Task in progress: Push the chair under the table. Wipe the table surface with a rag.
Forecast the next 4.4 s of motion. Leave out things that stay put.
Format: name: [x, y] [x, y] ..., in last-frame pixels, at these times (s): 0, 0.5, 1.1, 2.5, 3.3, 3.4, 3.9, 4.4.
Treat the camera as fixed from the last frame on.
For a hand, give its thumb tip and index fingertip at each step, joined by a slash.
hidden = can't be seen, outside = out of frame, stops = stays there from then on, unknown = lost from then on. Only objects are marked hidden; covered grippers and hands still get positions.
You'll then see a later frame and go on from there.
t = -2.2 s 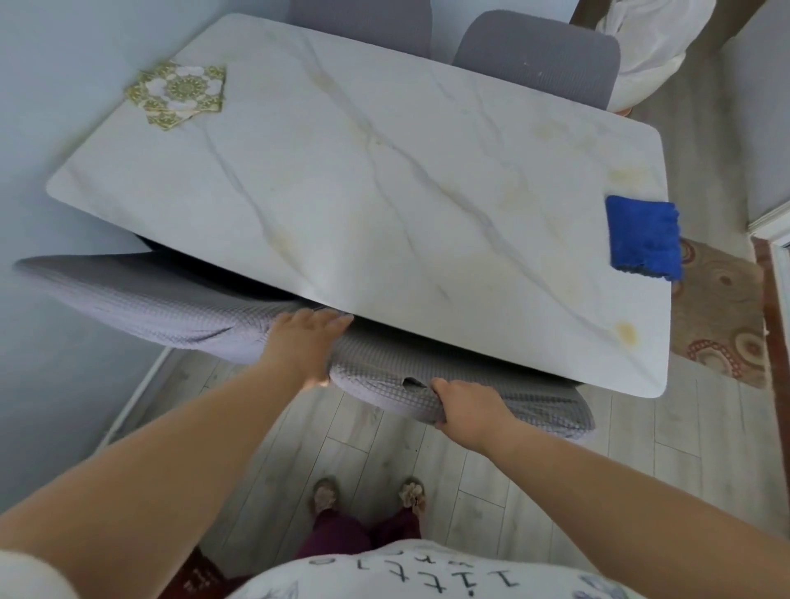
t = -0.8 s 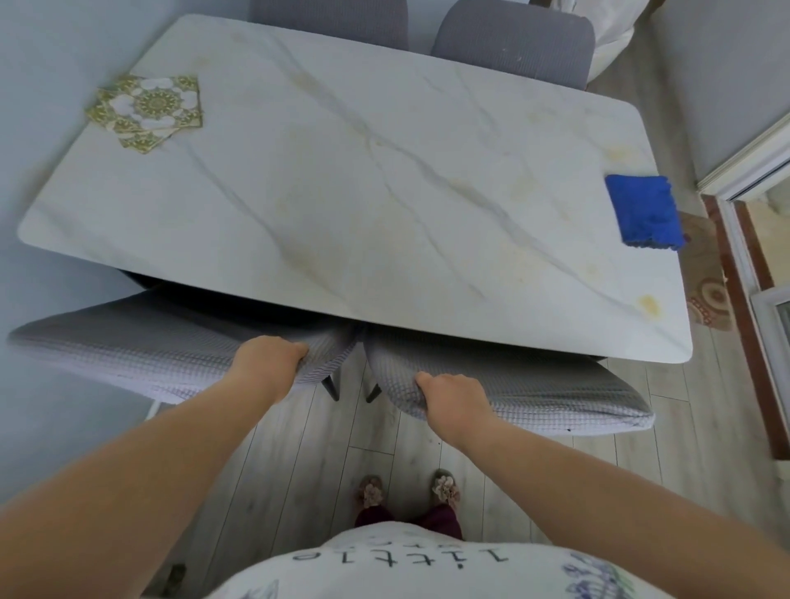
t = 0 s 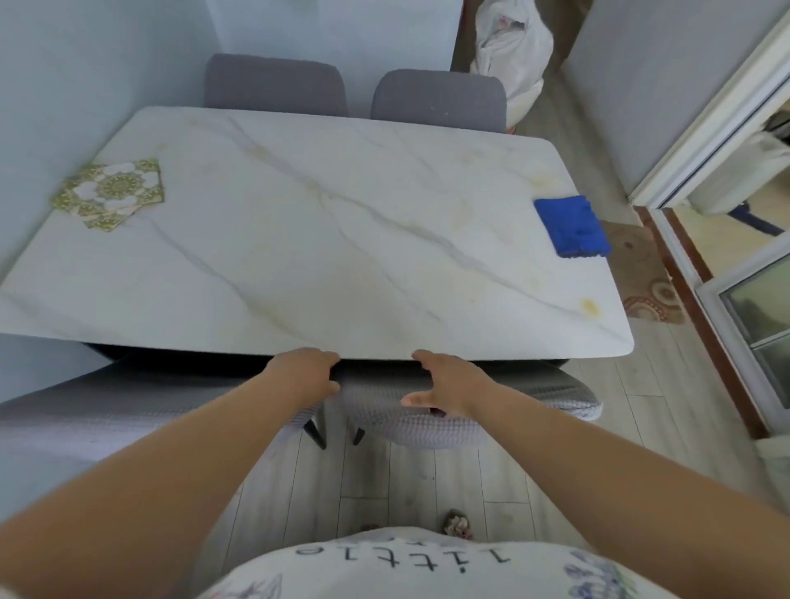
blue rag: [571, 226] [571, 226] [571, 226] [592, 221] [640, 265] [646, 279] [598, 314] [546, 326]
left hand: [338, 379]/[335, 358] [522, 314]/[508, 285] [691, 271]/[665, 254] [595, 214]/[598, 205] [663, 265]/[659, 266] [673, 283]/[671, 281] [616, 355]/[592, 359] [553, 354]/[538, 367]
right hand: [400, 400]/[412, 350] [570, 329]/[587, 293] [775, 268]/[768, 240] [603, 196]/[568, 188] [634, 227]/[640, 227] [640, 240]/[645, 240] [631, 317]/[610, 331] [579, 341]/[553, 352]

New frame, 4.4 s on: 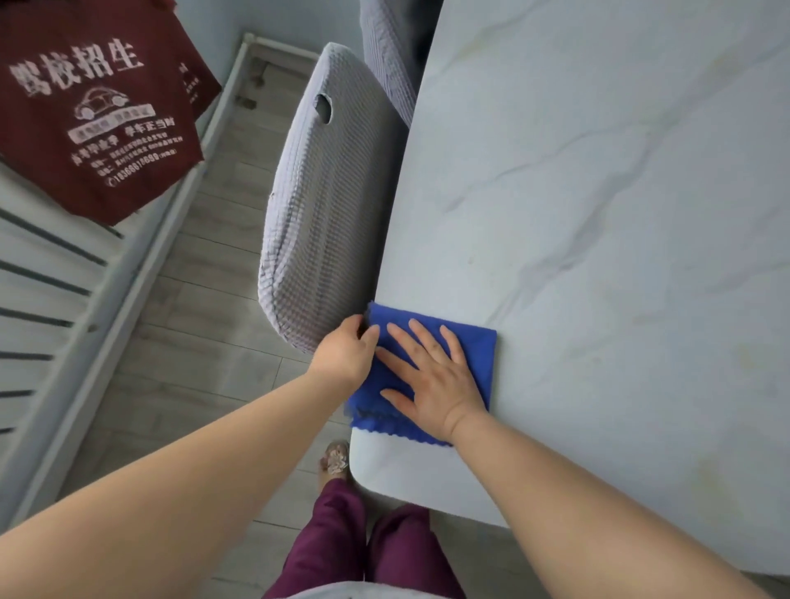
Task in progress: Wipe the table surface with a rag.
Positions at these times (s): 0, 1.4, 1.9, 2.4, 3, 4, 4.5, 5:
blue rag: [423, 374] [475, 224] [466, 442] [482, 407] [536, 163] [532, 407] [550, 447] [590, 245]
left hand: [372, 322]/[364, 316] [386, 235]/[382, 259] [415, 273]/[390, 238] [440, 276]/[424, 242] [439, 275]/[418, 246] [445, 291]/[429, 259] [519, 319]/[508, 286] [517, 319]/[500, 287]
right hand: [387, 389]/[380, 348] [450, 223]/[453, 189] [441, 462]/[438, 414] [470, 426]/[453, 385] [518, 160]/[513, 132] [516, 427]/[513, 381] [556, 481]/[529, 444] [589, 258]/[564, 226]

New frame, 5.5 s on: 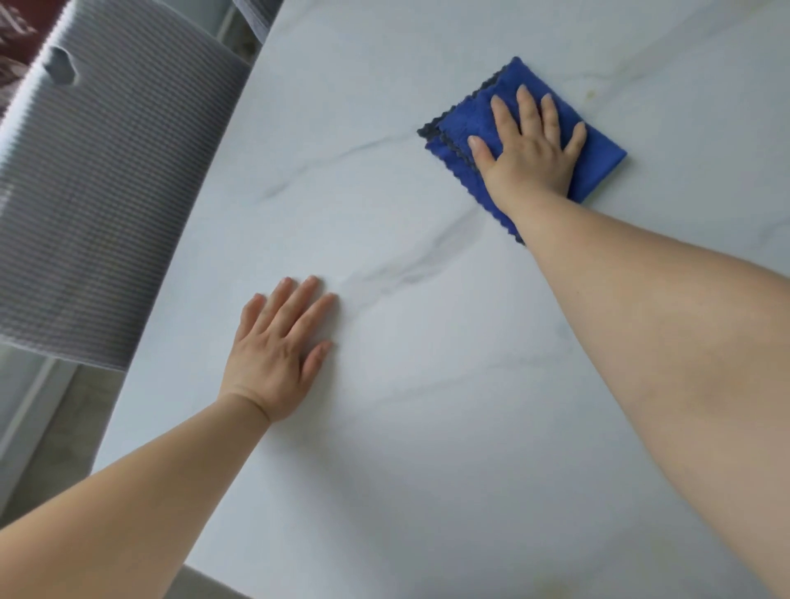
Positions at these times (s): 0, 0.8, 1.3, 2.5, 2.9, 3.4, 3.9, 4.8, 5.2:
blue rag: [521, 148] [396, 534] [498, 578] [632, 230] [596, 427] outside [716, 516] outside outside
left hand: [325, 338]/[323, 295] [324, 417]/[324, 365] [416, 449]/[419, 394] [457, 397]/[447, 347] [460, 398]/[453, 348] [522, 532]/[518, 470] [612, 427]/[603, 372] [609, 404]/[593, 353] [623, 412]/[601, 356]
right hand: [477, 139]/[501, 101] [345, 565]/[356, 484] outside/[445, 535] [587, 230]/[602, 183] [550, 438]/[558, 375] outside [675, 537]/[650, 460] [755, 218]/[762, 173] [769, 377]/[785, 326]

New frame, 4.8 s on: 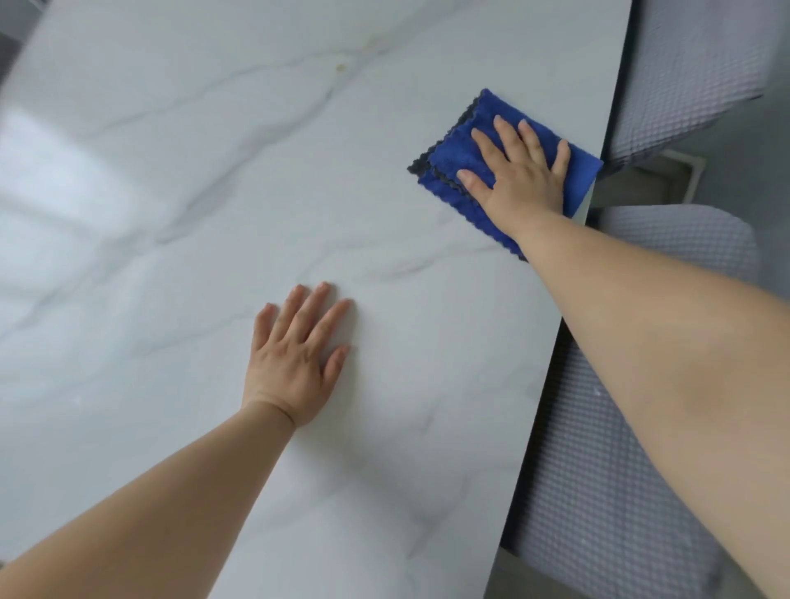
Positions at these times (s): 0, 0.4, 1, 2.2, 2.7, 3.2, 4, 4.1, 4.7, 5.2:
blue rag: [506, 172] [509, 315] [424, 548] outside outside outside [683, 67] [652, 68] [555, 125] [388, 78]
left hand: [341, 346]/[337, 302] [341, 349]/[339, 302] [318, 525]/[329, 454] outside outside outside [627, 113]/[603, 113] [609, 118]/[589, 121] [509, 175]/[472, 179] [418, 160]/[380, 175]
right hand: [466, 170]/[480, 132] [473, 311]/[494, 265] [386, 560]/[411, 489] outside outside outside [667, 22]/[695, 11] [628, 31]/[631, 30] [600, 142]/[559, 164] [417, 101]/[377, 119]

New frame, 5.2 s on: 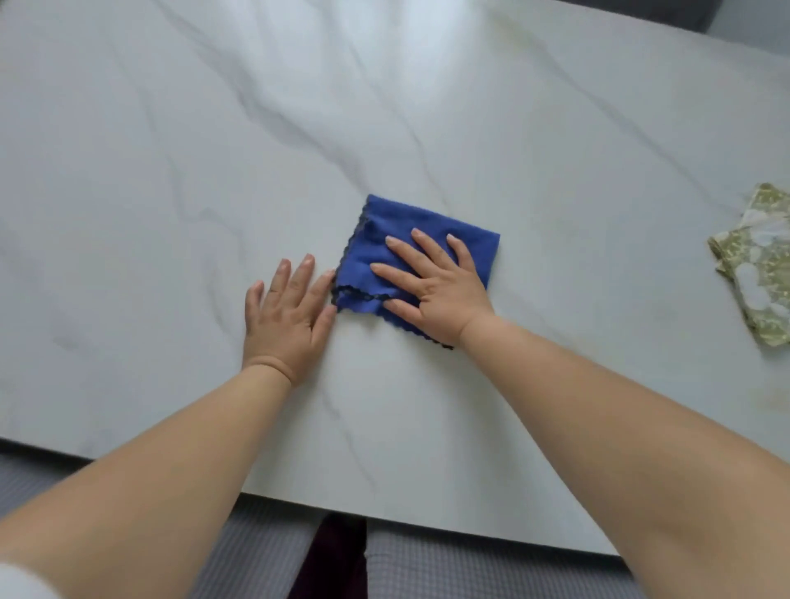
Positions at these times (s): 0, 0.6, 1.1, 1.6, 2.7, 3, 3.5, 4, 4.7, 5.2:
blue rag: [415, 268] [456, 163] [446, 400] [478, 468] [538, 242] [554, 360] [633, 520] [644, 344] [636, 208] [662, 437]
left hand: [327, 306]/[327, 275] [325, 304]/[325, 274] [329, 311]/[326, 273] [415, 361]/[416, 319] [419, 351]/[406, 316] [421, 351]/[412, 311] [505, 385]/[499, 337] [542, 358]/[523, 318] [535, 356]/[517, 320] [537, 355]/[528, 315]
right hand: [390, 298]/[378, 263] [418, 182]/[428, 149] [410, 434]/[414, 378] [458, 519]/[441, 461] [506, 283]/[498, 234] [524, 406]/[513, 347] [614, 571]/[578, 512] [634, 370]/[598, 335] [615, 231]/[599, 200] [644, 467]/[620, 421]

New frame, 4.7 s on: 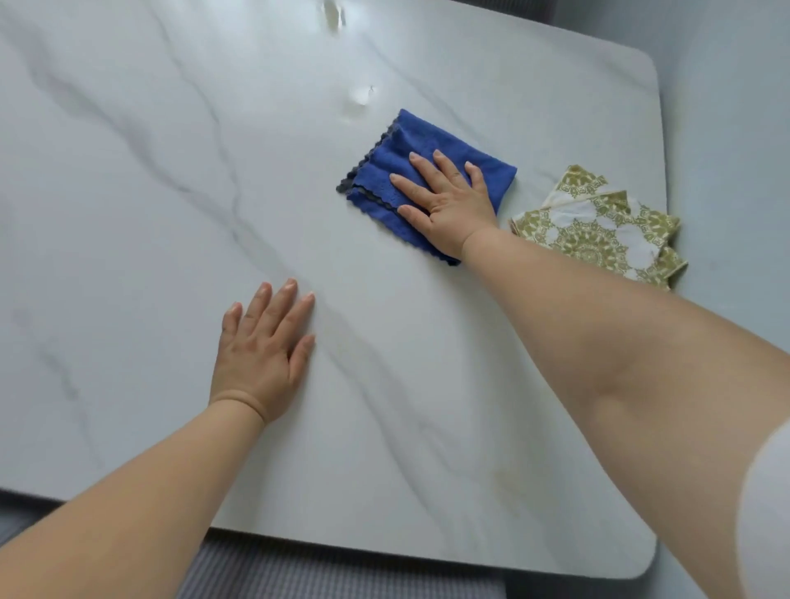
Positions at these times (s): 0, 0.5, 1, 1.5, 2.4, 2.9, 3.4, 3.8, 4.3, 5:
blue rag: [427, 184] [418, 422] [551, 508] [561, 473] [585, 407] [615, 274] [610, 210] [607, 209] [606, 210] [589, 126]
stack of green and white patterned napkins: [600, 232] [600, 232] [600, 232] [600, 232] [611, 221] [505, 223] [465, 351] [483, 385] [493, 389] [493, 389]
left hand: [304, 336]/[303, 300] [304, 333]/[304, 292] [359, 349]/[358, 309] [565, 280]/[522, 241] [607, 218]/[604, 191] [500, 228]/[489, 184] [468, 342]/[481, 302] [503, 343]/[501, 304] [489, 273]/[469, 227] [465, 241]/[452, 218]
right hand: [403, 206]/[396, 177] [390, 454]/[384, 406] [525, 548]/[510, 481] [538, 455]/[542, 404] [559, 393]/[549, 362] [576, 261]/[571, 228] [584, 202]/[578, 173] [582, 205]/[579, 177] [581, 205]/[578, 176] [566, 123]/[568, 98]

